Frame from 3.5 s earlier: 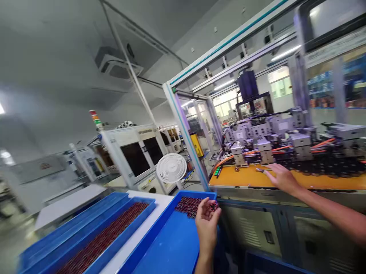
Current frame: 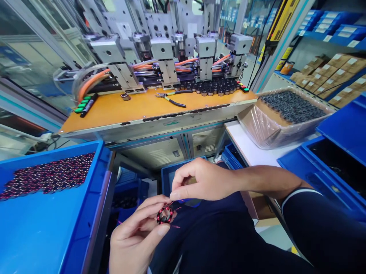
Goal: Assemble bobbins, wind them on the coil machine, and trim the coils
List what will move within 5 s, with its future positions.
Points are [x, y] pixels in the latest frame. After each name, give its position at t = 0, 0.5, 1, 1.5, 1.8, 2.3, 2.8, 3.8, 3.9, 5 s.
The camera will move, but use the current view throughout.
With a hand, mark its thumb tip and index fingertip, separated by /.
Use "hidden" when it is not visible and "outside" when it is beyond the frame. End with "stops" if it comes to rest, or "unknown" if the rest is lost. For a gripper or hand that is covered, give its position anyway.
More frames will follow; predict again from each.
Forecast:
red-wire wound bobbin coil: [165, 215] [163, 220] [158, 224] [157, 227] [158, 230] [157, 222] [160, 209] [165, 209] [165, 208] [172, 221]
left hand: [167, 219]/[160, 207] [168, 226]/[159, 210] [168, 232]/[159, 210] [158, 245]/[162, 216] [157, 248]/[166, 216] [168, 231]/[161, 212] [163, 217]/[159, 204] [167, 216]/[162, 202] [168, 216]/[159, 206] [160, 206]/[185, 216]
right hand: [169, 200]/[175, 199] [168, 211]/[167, 214] [165, 218]/[166, 219] [175, 216]/[166, 210] [167, 231]/[162, 225] [163, 224]/[164, 219] [167, 209]/[170, 209] [173, 213]/[175, 211] [173, 204]/[176, 207] [175, 230]/[178, 216]

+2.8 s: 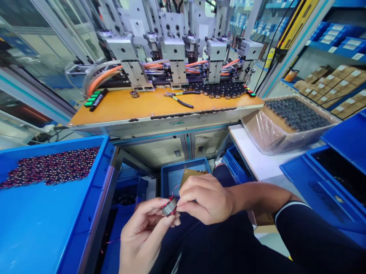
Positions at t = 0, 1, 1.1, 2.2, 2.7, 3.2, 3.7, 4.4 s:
red-wire wound bobbin coil: [169, 207] [174, 207] [173, 206] [180, 220] [174, 198] [174, 209] [178, 209] [173, 196]
left hand: [170, 215]/[168, 202] [174, 214]/[171, 201] [175, 215]/[167, 204] [169, 204]/[192, 216] [171, 216]/[164, 204] [173, 216]/[180, 209] [157, 205]/[182, 198] [175, 202]/[161, 195]
right hand: [177, 207]/[180, 208] [184, 211]/[183, 210] [183, 203]/[184, 206] [184, 229]/[186, 216] [186, 199]/[185, 197] [184, 211]/[183, 209] [179, 206]/[180, 206] [179, 193]/[185, 196]

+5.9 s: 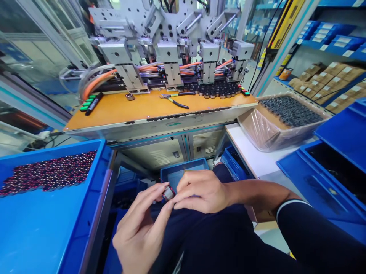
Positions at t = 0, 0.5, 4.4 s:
red-wire wound bobbin coil: [168, 193] [170, 195] [140, 199]
wire cutters with yellow-green and black handles: [174, 99] [174, 99] [175, 204]
left hand: [169, 201]/[166, 188] [171, 200]/[169, 193] [142, 207]/[134, 201]
right hand: [175, 212]/[172, 204] [181, 202]/[185, 196] [190, 223]/[162, 209]

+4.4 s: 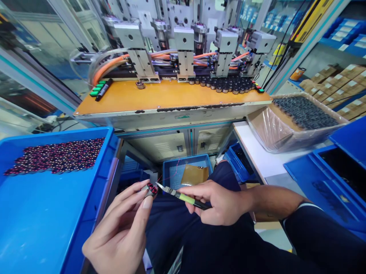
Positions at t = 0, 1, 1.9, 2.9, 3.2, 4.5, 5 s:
red-wire wound bobbin coil: [152, 190] [153, 198] [155, 195] [57, 236] [18, 195] hidden hidden
copper-wire wound bobbin coil: [141, 85] [141, 85] [141, 85] [141, 85] [141, 85] [141, 85] [140, 92]
wire cutters with yellow-green and black handles: [184, 197] [185, 203] [186, 199] [179, 90] stops
left hand: [153, 197]/[146, 191] [156, 209]/[130, 207] [159, 206]/[134, 200] [55, 233]/[58, 226] [27, 182]/[25, 183] [140, 83]/[134, 80] [144, 71]/[134, 67]
right hand: [199, 217]/[171, 201] [205, 228]/[172, 200] [203, 218]/[173, 200] [181, 94]/[183, 90] [181, 94]/[183, 90] [180, 94]/[183, 89] [180, 92]/[183, 87]

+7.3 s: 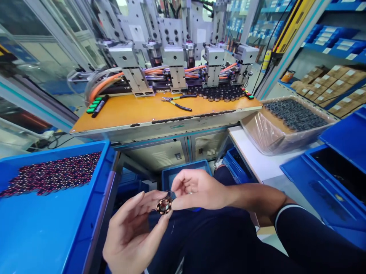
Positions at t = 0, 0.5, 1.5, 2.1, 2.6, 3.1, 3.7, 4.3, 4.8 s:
copper-wire wound bobbin coil: [164, 205] [167, 206] [172, 204] [177, 216] [180, 220] [176, 218] [171, 225] [164, 236] [166, 235]
left hand: [168, 213]/[140, 195] [175, 210]/[139, 183] [172, 211]/[169, 196] [179, 220]/[179, 204] [180, 227]/[181, 207] [176, 222]/[173, 207] [170, 237]/[168, 212] [159, 257]/[168, 227] [162, 251]/[176, 224]
right hand: [171, 213]/[175, 195] [170, 203]/[177, 200] [177, 204]/[185, 199] [185, 196]/[186, 191] [164, 208]/[171, 208] [177, 209]/[180, 211] [179, 217]/[179, 221] [190, 220]/[184, 214] [177, 236]/[173, 231]

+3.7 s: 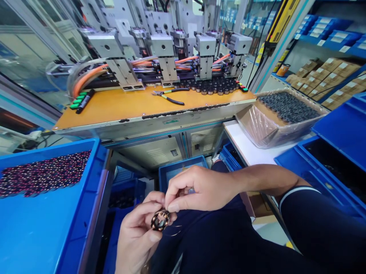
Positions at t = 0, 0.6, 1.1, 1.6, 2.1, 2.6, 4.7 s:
copper-wire wound bobbin coil: [161, 220] [153, 231] [155, 230] [161, 219] [155, 211] [160, 234] [148, 214]
left hand: [160, 232]/[158, 207] [146, 252]/[158, 222] [150, 246]/[167, 219] [163, 230]/[161, 200] [153, 231]/[151, 215] [139, 242]/[169, 214] [153, 242]/[144, 217]
right hand: [168, 211]/[169, 215] [179, 213]/[174, 208] [165, 230]/[163, 225] [165, 220]/[169, 215] [163, 211]/[167, 209] [171, 233]/[170, 233] unknown

